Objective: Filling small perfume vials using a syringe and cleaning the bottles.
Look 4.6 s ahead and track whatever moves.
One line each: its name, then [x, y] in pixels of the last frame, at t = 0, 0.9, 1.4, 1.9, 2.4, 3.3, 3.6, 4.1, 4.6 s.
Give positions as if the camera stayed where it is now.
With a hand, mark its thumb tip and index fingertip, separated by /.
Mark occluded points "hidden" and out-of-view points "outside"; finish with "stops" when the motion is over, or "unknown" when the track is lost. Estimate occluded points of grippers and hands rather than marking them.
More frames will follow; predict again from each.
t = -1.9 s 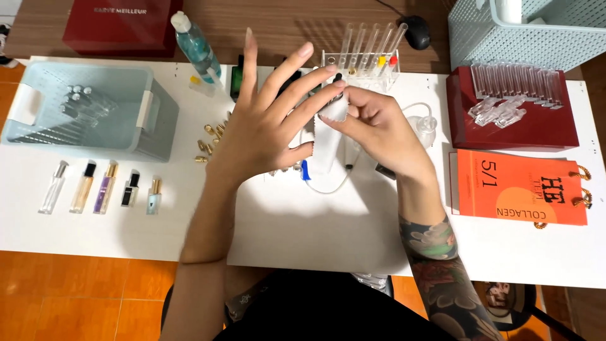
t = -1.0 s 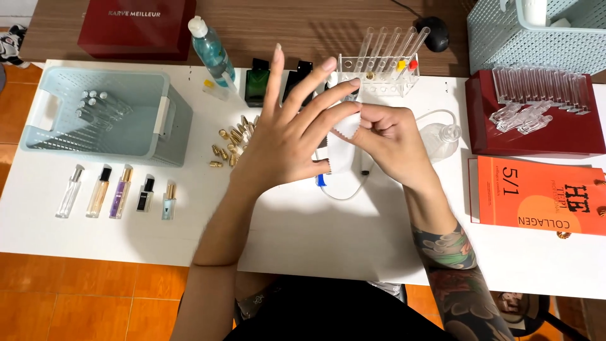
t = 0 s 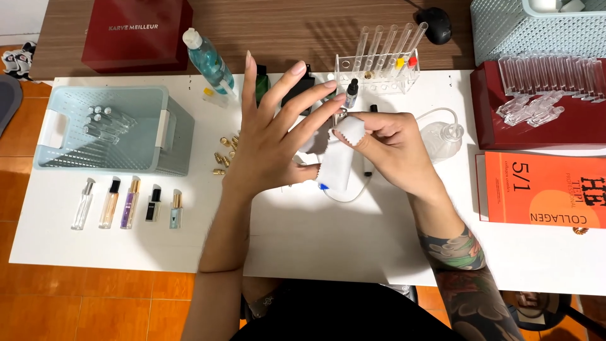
small clear glass vial: [339, 118] [343, 133] [356, 141] [346, 134] [339, 125] [326, 108] [334, 118] [340, 127] [317, 116]
white cleaning cloth: [339, 154] [339, 166] [344, 169] [345, 171] [346, 166] [342, 142] [339, 174] [336, 163] [330, 145]
left hand: [340, 154]/[343, 101] [325, 167]/[345, 118] [337, 178]/[357, 128] [337, 168]/[349, 118] [330, 171]/[349, 129] [333, 132]/[319, 87] [349, 163]/[332, 96] [327, 160]/[338, 112] [319, 134]/[311, 99]
right hand: [347, 133]/[337, 129] [346, 152]/[338, 133] [349, 155]/[342, 136] [356, 144]/[346, 137] [354, 145]/[346, 142] [341, 154]/[335, 140] [345, 160]/[334, 148] [340, 154]/[334, 144] [325, 156]/[320, 141]

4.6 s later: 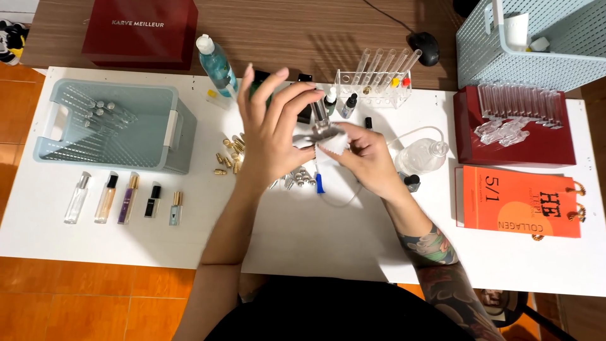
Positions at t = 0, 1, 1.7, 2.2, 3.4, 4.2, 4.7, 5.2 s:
small clear glass vial: [320, 114] [347, 133] [167, 138] [63, 81] hidden hidden hidden hidden
white cleaning cloth: [329, 142] [355, 155] [363, 202] [386, 191] [483, 204] [514, 163] stops
left hand: [321, 130]/[319, 96] [351, 152]/[338, 138] [166, 150]/[142, 133] [79, 84]/[63, 82] unknown
right hand: [325, 152]/[320, 137] [366, 106]/[347, 120] [379, 164]/[365, 175] [401, 170]/[390, 173] [506, 194]/[505, 189] [395, 169]/[393, 157] [237, 263]/[223, 254] [240, 264]/[217, 260]

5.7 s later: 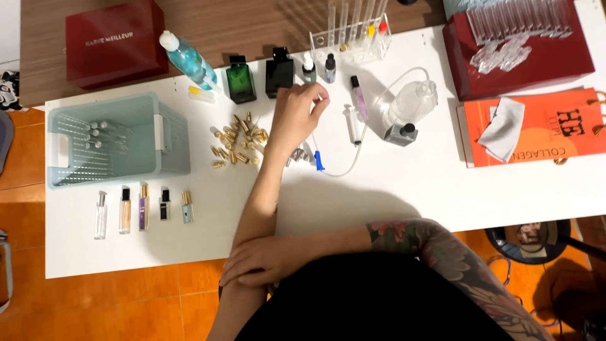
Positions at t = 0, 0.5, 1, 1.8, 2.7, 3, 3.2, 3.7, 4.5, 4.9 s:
plastic syringe: [352, 125] hidden hidden [357, 100] [380, 102] [379, 101] [375, 108] [372, 112] [367, 118] [355, 122]
short clear tube with blue connector: [316, 152] [307, 148] [320, 156] [311, 144] [298, 149] [294, 151] [291, 144] [300, 134] [315, 119] [309, 122]
left hand: [328, 101]/[323, 100] [307, 119]/[306, 114] [324, 140]/[322, 136] [315, 125]/[317, 118] [297, 113]/[312, 108] [304, 116]/[308, 96] [305, 117]/[305, 103] [307, 118]/[308, 109] [309, 121]/[312, 113] [291, 115]/[302, 118]
right hand: [243, 285]/[224, 288] [346, 117]/[351, 103] [351, 130]/[362, 115] [354, 115]/[360, 81] [390, 111]/[393, 91] [370, 119]/[376, 90] [366, 121]/[373, 96] [361, 121]/[361, 100] [355, 127]/[355, 108] [345, 133]/[351, 117]

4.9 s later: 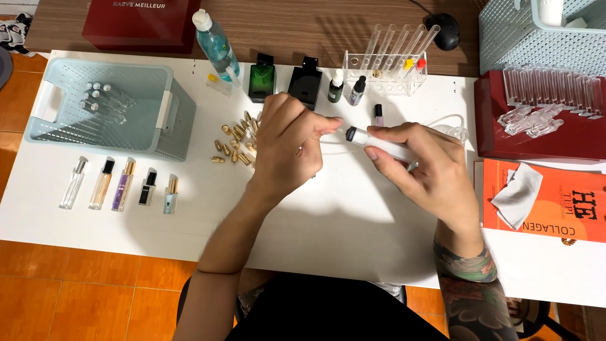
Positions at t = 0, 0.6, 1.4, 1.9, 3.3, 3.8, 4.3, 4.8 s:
plastic syringe: [382, 144] [377, 143] [482, 120] [486, 117] [373, 135] [361, 136] stops
short clear tube with blue connector: [339, 130] [331, 134] [381, 81] [382, 79] [327, 67] [327, 66] [322, 61] [322, 58]
left hand: [319, 121]/[332, 125] [312, 119]/[333, 122] [338, 114]/[340, 127] [340, 124]/[351, 106] [360, 121]/[387, 145] [345, 101]/[368, 132] [340, 88]/[364, 119] [338, 82]/[360, 115]
right hand: [371, 152]/[380, 137] [367, 151]/[375, 134] [474, 118]/[484, 104] [480, 116]/[484, 107] [378, 164]/[382, 168] [361, 164]/[368, 176] [359, 177]/[373, 198] [363, 192]/[376, 211]

